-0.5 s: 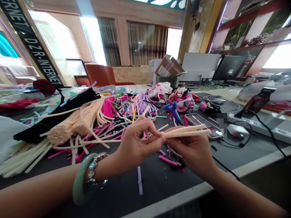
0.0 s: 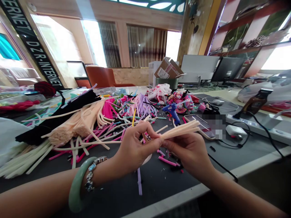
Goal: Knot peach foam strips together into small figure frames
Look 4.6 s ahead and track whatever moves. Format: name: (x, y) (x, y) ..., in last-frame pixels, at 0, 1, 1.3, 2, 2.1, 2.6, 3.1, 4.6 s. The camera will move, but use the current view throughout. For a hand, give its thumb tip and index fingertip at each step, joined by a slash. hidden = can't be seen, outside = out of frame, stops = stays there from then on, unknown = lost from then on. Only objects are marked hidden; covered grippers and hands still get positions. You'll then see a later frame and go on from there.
peach fuzzy-strip figure frame: (161, 137) (154, 129) (152, 128) (155, 135) (155, 134) (157, 125) (165, 116) (164, 117)
left hand: (162, 138)/(155, 143) (155, 126)/(151, 128) (153, 124)/(148, 124) (155, 130)/(154, 131) (155, 128)/(155, 130) (146, 114)/(156, 120) (144, 116)/(142, 110) (160, 131)/(158, 138)
right hand: (161, 143)/(159, 142) (161, 135)/(160, 134) (168, 127)/(171, 124) (169, 131)/(167, 129) (169, 131)/(166, 128) (168, 128)/(171, 130) (170, 122)/(171, 128) (164, 126)/(165, 128)

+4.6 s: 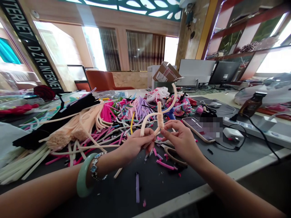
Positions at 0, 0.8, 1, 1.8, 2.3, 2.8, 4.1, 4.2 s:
peach fuzzy-strip figure frame: (161, 121) (152, 128) (153, 127) (153, 126) (148, 124) (139, 114) (50, 81) (43, 79)
left hand: (157, 135)/(154, 142) (153, 125)/(147, 145) (154, 124)/(147, 144) (154, 129)/(148, 146) (150, 126)/(149, 140) (141, 115)/(141, 129) (73, 88)/(65, 82) (69, 88)/(61, 81)
right hand: (161, 129)/(162, 132) (155, 141)/(155, 142) (157, 142)/(156, 142) (156, 144)/(154, 142) (159, 140)/(158, 143) (165, 135)/(164, 139) (137, 159)/(136, 157) (127, 162)/(126, 159)

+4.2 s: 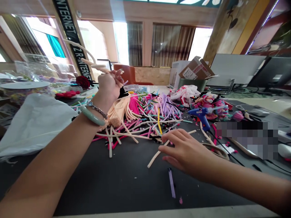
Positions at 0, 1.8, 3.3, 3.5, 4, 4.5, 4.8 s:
peach fuzzy-strip figure frame: (101, 68) hidden (167, 91) (188, 101) (198, 115) (201, 124) (205, 128)
single peach fuzzy strip: (157, 154) (162, 106) (189, 100) (220, 120) (275, 143) (281, 163) (280, 165)
right hand: (165, 155)/(163, 153) (165, 107)/(166, 109) (201, 133)/(200, 130) (200, 140)/(195, 123) (240, 129)/(232, 146) (221, 142)/(220, 147) (218, 141)/(214, 138)

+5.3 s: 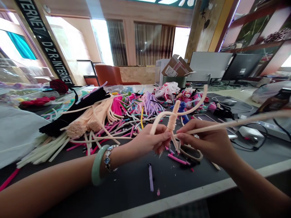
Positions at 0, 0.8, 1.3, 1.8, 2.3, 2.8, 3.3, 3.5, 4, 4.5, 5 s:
peach fuzzy-strip figure frame: (172, 122) (169, 121) (166, 119) (167, 119) (156, 116) (168, 120) (171, 121) (174, 123) (175, 123) (174, 122) (168, 123)
single peach fuzzy strip: (232, 124) (226, 118) (229, 135) (217, 128) (187, 112) (229, 144) (226, 167) (228, 162) (227, 159) (231, 149) (222, 142)
left hand: (175, 133)/(169, 141) (174, 134)/(172, 141) (171, 132)/(170, 139) (170, 131)/(167, 137) (162, 124)/(163, 128) (170, 132)/(170, 140) (173, 134)/(175, 142) (174, 136)/(174, 145) (174, 135)/(177, 147) (171, 138)/(179, 147) (179, 143)/(175, 137)
right hand: (178, 136)/(180, 136) (177, 132)/(183, 134) (176, 133)/(177, 136) (176, 132)/(176, 134) (181, 126)/(180, 121) (176, 134)/(176, 137) (177, 135)/(179, 137) (176, 135)/(178, 138) (175, 136)/(173, 137) (178, 132)/(178, 139) (172, 134)/(169, 139)

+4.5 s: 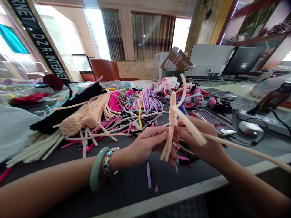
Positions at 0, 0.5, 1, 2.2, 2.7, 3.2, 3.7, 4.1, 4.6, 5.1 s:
peach fuzzy-strip figure frame: (173, 117) (167, 118) (168, 117) (173, 123) (174, 124) (172, 123) (172, 123) (172, 129) (171, 129) (172, 125)
single peach fuzzy strip: (234, 145) (224, 138) (222, 143) (225, 173) (213, 134) (211, 133) (214, 135) (219, 140) (220, 138) (218, 135)
left hand: (169, 134)/(178, 144) (178, 140)/(173, 133) (174, 135)/(172, 131) (170, 131)/(168, 135) (170, 134)/(170, 141) (171, 132)/(166, 140) (172, 129)/(173, 133) (170, 137)/(173, 136) (170, 140)/(173, 137) (172, 132)/(166, 146)
right hand: (177, 128)/(177, 135) (171, 130)/(168, 135) (170, 131)/(168, 132) (174, 136)/(172, 137) (173, 136)/(173, 136) (172, 134)/(173, 134) (172, 133)/(171, 132) (171, 137)/(169, 136) (170, 139)/(166, 137) (170, 135)/(167, 134)

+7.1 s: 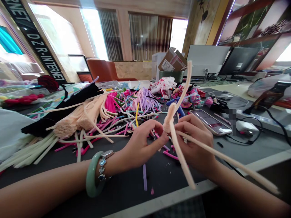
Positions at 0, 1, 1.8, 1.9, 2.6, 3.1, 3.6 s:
peach fuzzy-strip figure frame: (169, 122) (163, 128) (162, 125) (161, 124) (160, 125) (160, 125) (164, 123)
single peach fuzzy strip: (225, 158) (191, 182) (183, 180) (184, 179) (191, 178) (214, 152) (216, 169)
left hand: (168, 135)/(165, 134) (173, 136)/(166, 145) (167, 131)/(164, 141) (167, 131)/(164, 140) (167, 133)/(164, 140) (167, 133)/(165, 139) (173, 139)/(169, 136)
right hand: (172, 130)/(171, 133) (172, 144)/(172, 139) (170, 142)/(167, 139) (171, 140)/(168, 138) (169, 141)/(166, 139) (169, 136)/(165, 138) (172, 135)/(170, 135)

